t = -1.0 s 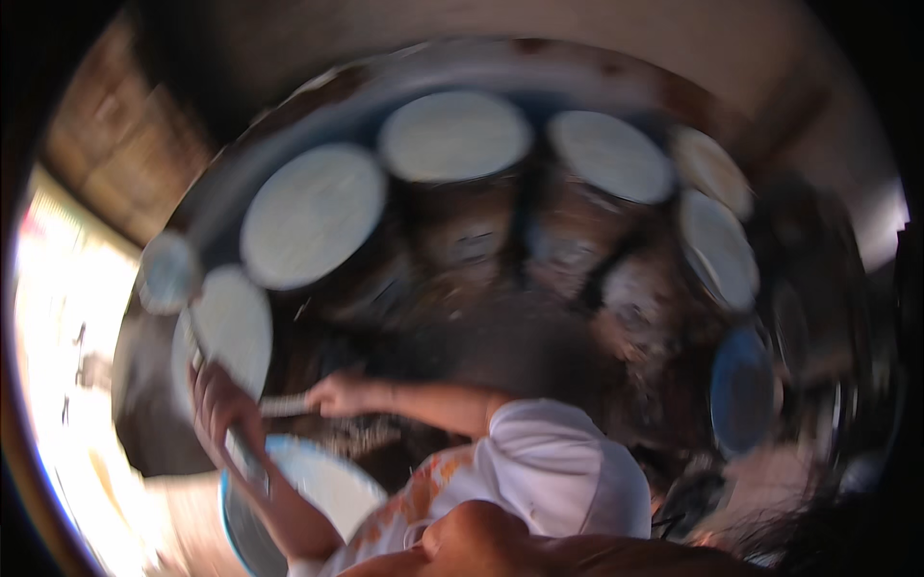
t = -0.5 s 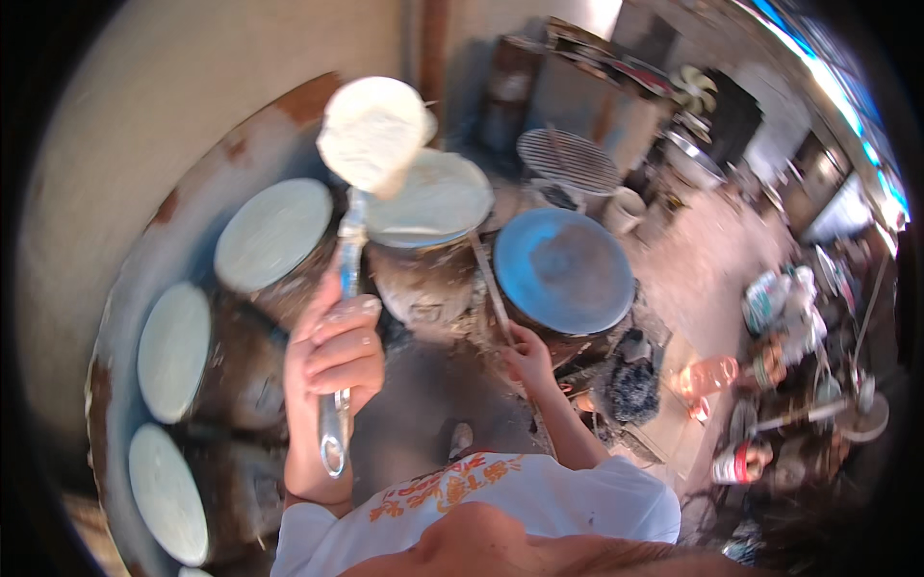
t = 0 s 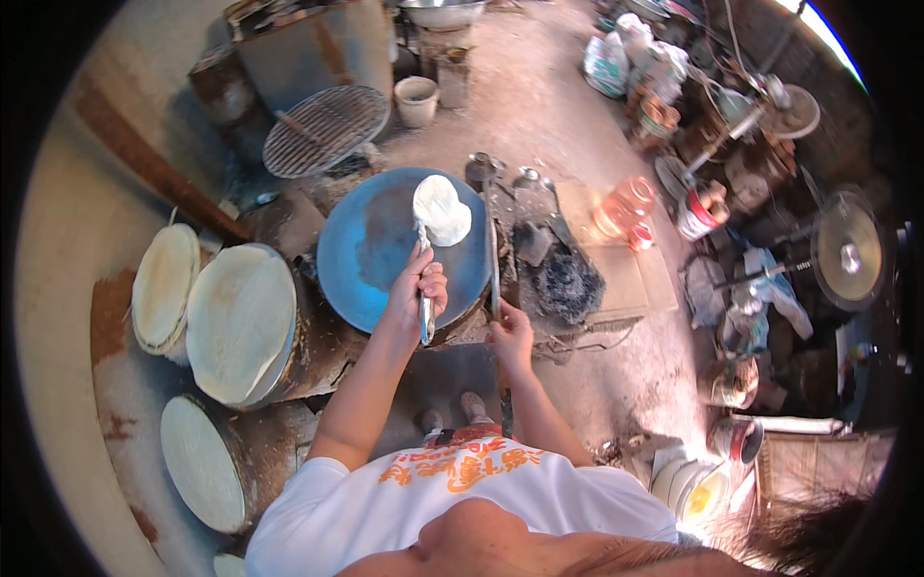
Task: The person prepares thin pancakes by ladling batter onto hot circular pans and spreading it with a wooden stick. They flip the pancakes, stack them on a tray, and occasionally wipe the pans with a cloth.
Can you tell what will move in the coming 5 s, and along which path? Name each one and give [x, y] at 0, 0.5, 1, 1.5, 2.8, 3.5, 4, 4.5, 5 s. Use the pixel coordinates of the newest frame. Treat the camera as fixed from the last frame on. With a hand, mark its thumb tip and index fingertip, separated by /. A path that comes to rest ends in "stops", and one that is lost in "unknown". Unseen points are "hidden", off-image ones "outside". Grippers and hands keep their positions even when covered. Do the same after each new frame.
metal ladle: [424, 248] [406, 200] [368, 227] [324, 250] [374, 346] [372, 359] [307, 385] [293, 439] [325, 408]
long flat spreading stick: [495, 281] [478, 234] [435, 230] [453, 213] [415, 253] [451, 252] [368, 321] [428, 332] [467, 313]
left hand: [427, 249]/[429, 248] [392, 235]/[398, 206] [378, 245]/[371, 221] [325, 257]/[325, 246] [379, 371]/[395, 393] [374, 378]/[385, 407] [307, 400]/[326, 430] [300, 454]/[291, 440] [332, 422]/[323, 398]
right hand: [493, 323]/[495, 301] [478, 302]/[482, 279] [450, 290]/[446, 272] [482, 264]/[473, 251] [464, 238]/[449, 236] [517, 239]/[500, 238] [403, 355]/[398, 340] [428, 366]/[429, 349] [491, 353]/[484, 337]

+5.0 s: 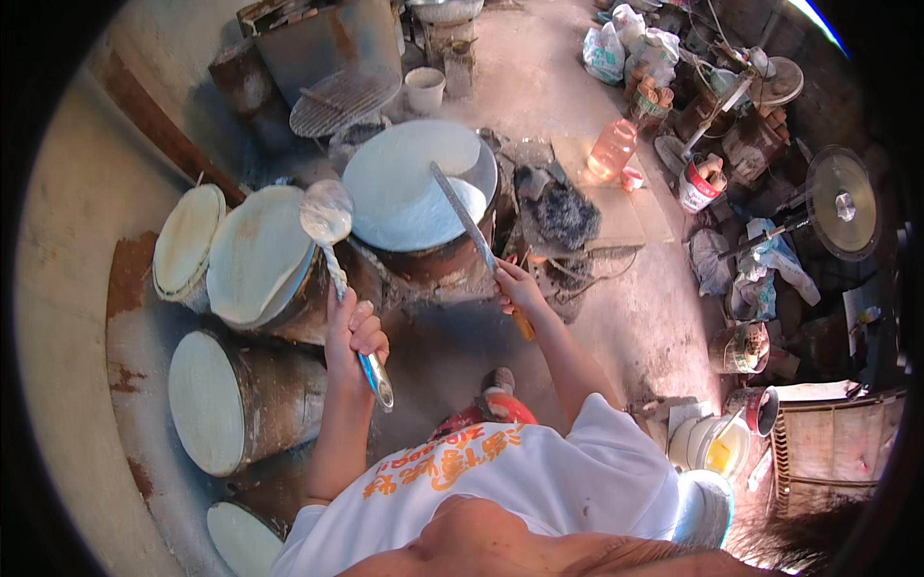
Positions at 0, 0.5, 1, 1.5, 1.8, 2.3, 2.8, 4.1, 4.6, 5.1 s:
metal ladle: [339, 281] [405, 211] [452, 183] [423, 181] [431, 198] [428, 264] outside hidden hidden hidden
long flat spreading stick: [475, 235] [495, 212] [487, 172] [496, 181] [492, 209] [469, 254] [418, 485] [106, 229] [196, 156] [222, 229]
thin cooked pancake: [258, 254] [258, 254] [258, 254] [258, 254] [258, 254] [258, 254] [258, 254] [181, 207] [186, 240] [186, 238]
left hand: [344, 294]/[338, 275] [415, 220]/[401, 207] [463, 186]/[450, 180] [425, 176]/[422, 181] [435, 189]/[431, 202] [426, 274]/[442, 297] outside [217, 299]/[226, 294] [185, 289]/[178, 313] [214, 416]/[199, 408]
right hand: [498, 271]/[491, 260] [530, 248]/[520, 242] [519, 195]/[511, 186] [537, 205]/[527, 195] [522, 252]/[516, 244] [538, 251]/[527, 247] [463, 423]/[446, 422] [159, 180]/[159, 176] [210, 195]/[218, 187] [250, 207]/[247, 198]

